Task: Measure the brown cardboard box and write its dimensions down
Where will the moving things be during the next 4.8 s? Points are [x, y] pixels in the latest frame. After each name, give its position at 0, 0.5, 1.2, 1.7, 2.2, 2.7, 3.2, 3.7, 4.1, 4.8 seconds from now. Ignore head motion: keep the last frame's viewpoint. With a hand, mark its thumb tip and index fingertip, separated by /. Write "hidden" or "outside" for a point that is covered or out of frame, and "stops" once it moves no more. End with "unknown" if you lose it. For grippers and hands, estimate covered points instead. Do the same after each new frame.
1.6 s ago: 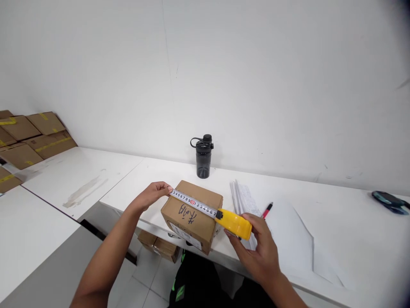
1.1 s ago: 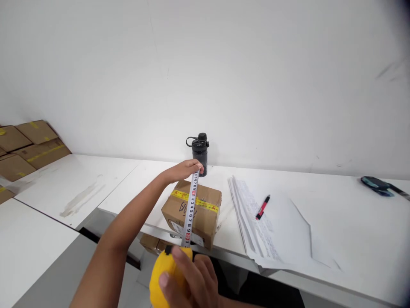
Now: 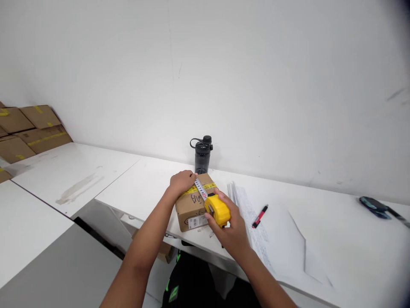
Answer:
brown cardboard box with yellow tape: [195, 204] [196, 206] [202, 207] [191, 202] [187, 213] [183, 220] [183, 220] [183, 220] [183, 220] [187, 212]
yellow tape measure: [218, 210] [215, 214] [232, 236] [254, 220] [207, 188] [188, 202] [200, 209] [238, 196] [238, 191] [248, 193]
left hand: [198, 174]/[194, 181] [197, 175]/[195, 182] [216, 189]/[213, 189] [188, 220]/[182, 186] [174, 234]/[160, 204] [175, 198]/[180, 184] [189, 214]/[190, 193] [159, 192]/[154, 198] [159, 193]/[162, 192] [163, 170]/[187, 187]
right hand: [208, 214]/[217, 197] [209, 217]/[216, 202] [223, 238]/[237, 226] [241, 223]/[255, 211] [202, 198]/[204, 181] [194, 202]/[176, 187] [203, 210]/[185, 197] [238, 211]/[225, 196] [243, 204]/[229, 195] [251, 206]/[240, 197]

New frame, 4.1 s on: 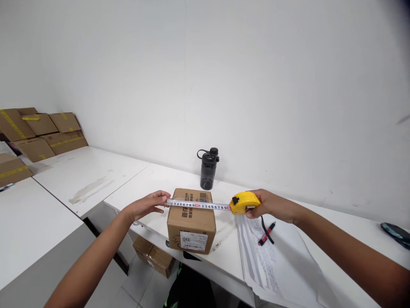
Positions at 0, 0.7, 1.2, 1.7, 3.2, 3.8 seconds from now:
brown cardboard box with yellow tape: [191, 222] [194, 220] [194, 218] [194, 220] [179, 219] [201, 221]
yellow tape measure: [245, 203] [255, 206] [230, 202] [231, 204] [220, 194] [239, 201]
left hand: [167, 199]/[170, 197] [173, 177]/[194, 195] [179, 178]/[194, 197] [187, 183]/[193, 198] [157, 212]/[161, 192] [204, 204]/[205, 191]
right hand: [249, 216]/[236, 206] [258, 219]/[246, 210] [231, 217]/[221, 206] [231, 218]/[219, 197] [216, 200]/[215, 191] [234, 206]/[235, 194]

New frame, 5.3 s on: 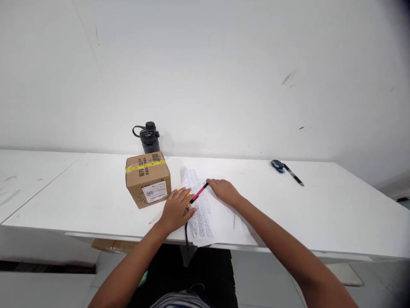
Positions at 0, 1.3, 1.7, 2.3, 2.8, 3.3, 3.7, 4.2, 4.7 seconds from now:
yellow tape measure: [187, 200] hidden [188, 201] [187, 200] [188, 201] [182, 201] [182, 201] [181, 209] [172, 201]
red and black pen: [199, 193] [223, 203] [224, 202] [223, 202] [223, 201] [226, 207] [197, 205] stops
right hand: [212, 188]/[206, 184] [208, 206]/[220, 214] [208, 206]/[221, 214] [208, 206]/[222, 213] [209, 205]/[223, 212] [209, 204]/[216, 214] [219, 197]/[217, 187] [178, 216]/[184, 205] [167, 213]/[175, 190]

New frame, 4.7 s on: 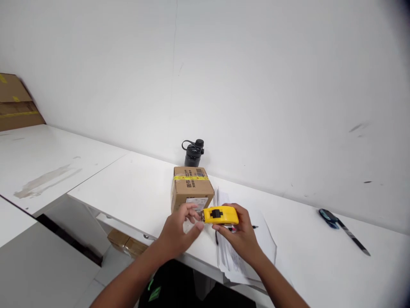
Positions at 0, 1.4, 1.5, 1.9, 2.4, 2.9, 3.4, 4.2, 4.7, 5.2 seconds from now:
brown cardboard box with yellow tape: [192, 190] [192, 190] [192, 190] [192, 190] [192, 190] [173, 200] [184, 211] stops
yellow tape measure: [220, 215] [207, 213] [196, 212] [192, 198] [224, 196] [231, 198] [204, 197] [221, 200] stops
left hand: [201, 221]/[198, 207] [188, 154]/[183, 160] [194, 156]/[187, 162] [196, 167]/[185, 172] [219, 171]/[215, 178] [165, 210]/[155, 183] [166, 203]/[170, 198] [166, 201]/[156, 213] stops
right hand: [215, 225]/[225, 205] [205, 216]/[215, 199] [196, 217]/[200, 200] [191, 201]/[192, 184] [216, 201]/[231, 187] [226, 195]/[234, 189] [199, 209]/[209, 187] [218, 207]/[216, 189] stops

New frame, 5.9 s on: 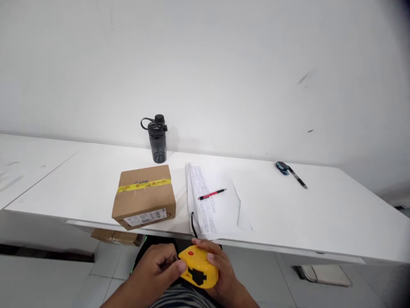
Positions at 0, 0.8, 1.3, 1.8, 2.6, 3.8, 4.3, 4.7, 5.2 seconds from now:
yellow tape measure: [199, 267] [222, 247] [222, 231] [195, 218] [195, 209] [195, 210] [195, 210] [196, 212] [198, 213]
red and black pen: [212, 194] [212, 194] [212, 194] [212, 195] [236, 209] [237, 209] [238, 208] [238, 208] [215, 197]
left hand: [186, 259]/[168, 272] [198, 264]/[198, 250] [218, 253]/[210, 224] [200, 227]/[195, 217] [198, 216]/[194, 210] [197, 216]/[193, 213] [198, 216]/[194, 212] [200, 219]/[195, 211] [204, 222]/[197, 212]
right hand: [192, 279]/[206, 259] [227, 260]/[224, 237] [233, 240]/[216, 220] [223, 195]/[218, 188] [216, 200]/[223, 215] [217, 202]/[224, 216] [218, 201]/[223, 215] [219, 201]/[224, 215] [220, 198]/[219, 190]

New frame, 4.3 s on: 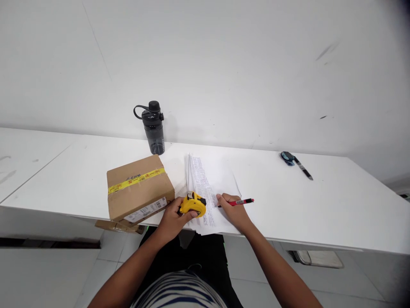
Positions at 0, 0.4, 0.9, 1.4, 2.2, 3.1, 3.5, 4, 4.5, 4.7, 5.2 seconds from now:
yellow tape measure: [193, 204] [194, 206] [196, 208] [211, 211] [205, 212] [179, 234] [162, 170] [166, 171] [163, 166] [163, 167] [147, 237]
red and black pen: [238, 202] [238, 201] [214, 190] [197, 194] stops
left hand: [196, 212]/[192, 207] [198, 214]/[193, 206] [202, 218]/[195, 206] [204, 230]/[207, 223] [183, 234]/[180, 230] [143, 233]/[151, 240] [89, 196]/[81, 215] [106, 194]/[97, 211] [106, 197]/[102, 214] [101, 200]/[99, 218] [131, 161]/[127, 170]
right hand: [217, 195]/[222, 209] [218, 195]/[224, 209] [220, 192]/[219, 183] [207, 209]/[210, 194] [203, 209]/[213, 191] [178, 247]/[180, 213] [172, 174]/[158, 163] [172, 172]/[155, 167] [173, 169]/[155, 166] [173, 170]/[156, 166] [135, 243]/[117, 238]

